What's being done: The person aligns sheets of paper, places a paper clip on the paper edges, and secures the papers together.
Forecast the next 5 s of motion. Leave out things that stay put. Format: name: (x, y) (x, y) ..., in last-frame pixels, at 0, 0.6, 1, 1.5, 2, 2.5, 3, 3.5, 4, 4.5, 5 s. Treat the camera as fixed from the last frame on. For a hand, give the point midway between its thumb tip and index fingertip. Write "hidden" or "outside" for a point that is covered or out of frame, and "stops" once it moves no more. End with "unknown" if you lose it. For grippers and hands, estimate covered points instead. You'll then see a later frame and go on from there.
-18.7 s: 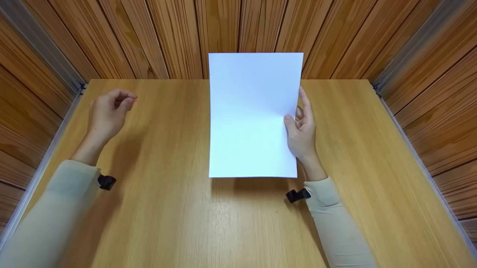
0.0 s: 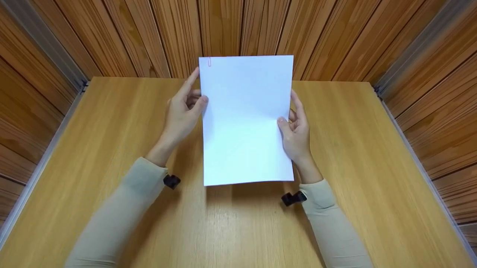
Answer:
pink paper clip: (209, 62) (210, 62) (210, 62) (211, 61) (212, 61) (212, 61) (213, 62) (211, 63) (210, 65) (210, 69) (209, 72)
left hand: (206, 84) (207, 91) (208, 96) (210, 102) (212, 104) (212, 106) (212, 107) (210, 107) (208, 107) stops
right hand: (290, 105) (291, 105) (290, 105) (290, 104) (290, 105) (291, 105) (290, 105) (287, 107) (283, 108) (281, 110) (278, 111)

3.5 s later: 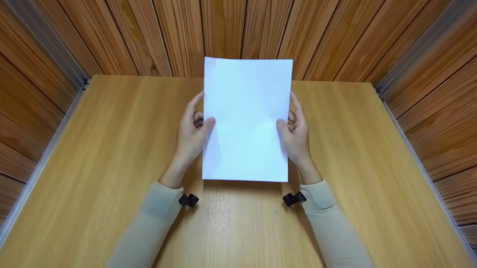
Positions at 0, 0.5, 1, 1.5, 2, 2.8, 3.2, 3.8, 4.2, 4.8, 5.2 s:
stack of white paper sheets: (246, 121) (243, 121) (242, 123) (241, 125) (240, 128) (238, 135) (238, 139) (238, 142) (237, 145) (238, 148) (238, 149)
pink paper clip: (214, 63) (213, 64) (213, 68) (212, 71) (211, 76) (212, 87) (213, 93) (213, 98) (213, 100) (214, 106) (213, 107)
left hand: (212, 106) (210, 106) (210, 108) (210, 110) (210, 113) (210, 118) (211, 121) (211, 125) (211, 128) (212, 131) (211, 132)
right hand: (290, 107) (286, 108) (284, 110) (281, 111) (278, 114) (274, 120) (273, 122) (272, 125) (271, 127) (270, 130) (270, 131)

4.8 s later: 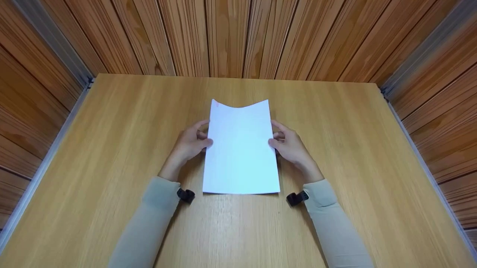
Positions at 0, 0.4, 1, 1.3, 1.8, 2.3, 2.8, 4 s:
left hand: (215, 130) (215, 132) (214, 133) (212, 134) (211, 136) (211, 137) (211, 137) (212, 142)

